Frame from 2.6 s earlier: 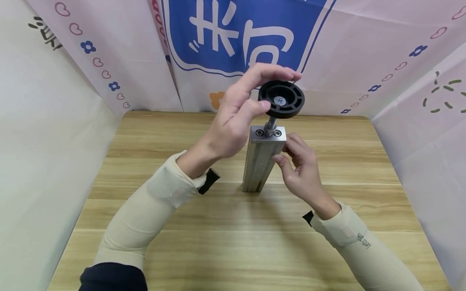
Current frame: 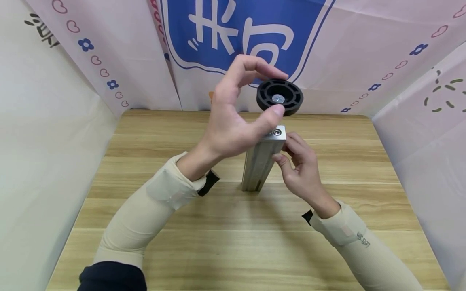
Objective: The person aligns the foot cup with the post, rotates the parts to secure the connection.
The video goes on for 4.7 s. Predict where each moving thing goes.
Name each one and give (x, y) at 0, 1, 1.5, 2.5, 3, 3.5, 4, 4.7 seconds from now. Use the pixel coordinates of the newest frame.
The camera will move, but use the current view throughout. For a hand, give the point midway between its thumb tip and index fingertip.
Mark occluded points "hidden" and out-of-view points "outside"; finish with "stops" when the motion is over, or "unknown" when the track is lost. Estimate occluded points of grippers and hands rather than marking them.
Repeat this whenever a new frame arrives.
left hand: (270, 89) (276, 89) (275, 90) (278, 91) (280, 91) (276, 90) (267, 83) (278, 86)

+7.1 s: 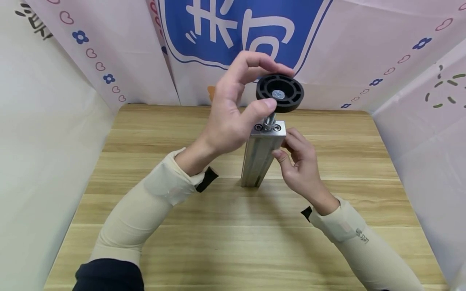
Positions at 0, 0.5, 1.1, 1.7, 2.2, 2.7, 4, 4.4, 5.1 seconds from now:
left hand: (267, 84) (256, 82) (278, 84) (269, 84) (257, 81) (269, 83) (269, 79) (277, 81) (272, 87)

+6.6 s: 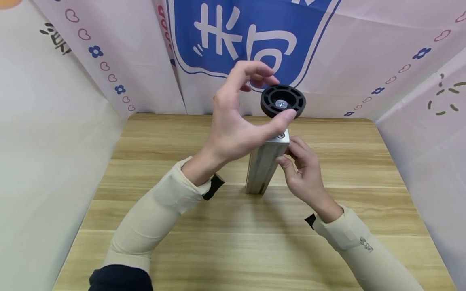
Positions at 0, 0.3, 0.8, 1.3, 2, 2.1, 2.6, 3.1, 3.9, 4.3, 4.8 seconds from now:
left hand: (275, 94) (270, 94) (268, 92) (276, 97) (272, 96) (273, 95) (277, 99) (274, 98) (265, 91) (279, 97) (275, 98)

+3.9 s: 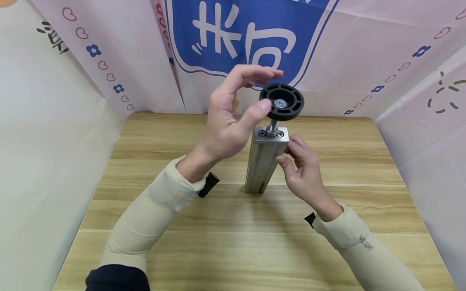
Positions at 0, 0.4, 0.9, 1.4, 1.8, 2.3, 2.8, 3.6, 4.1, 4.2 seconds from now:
left hand: (264, 89) (278, 96) (274, 96) (268, 94) (277, 95) (276, 98) (271, 96) (278, 96) stops

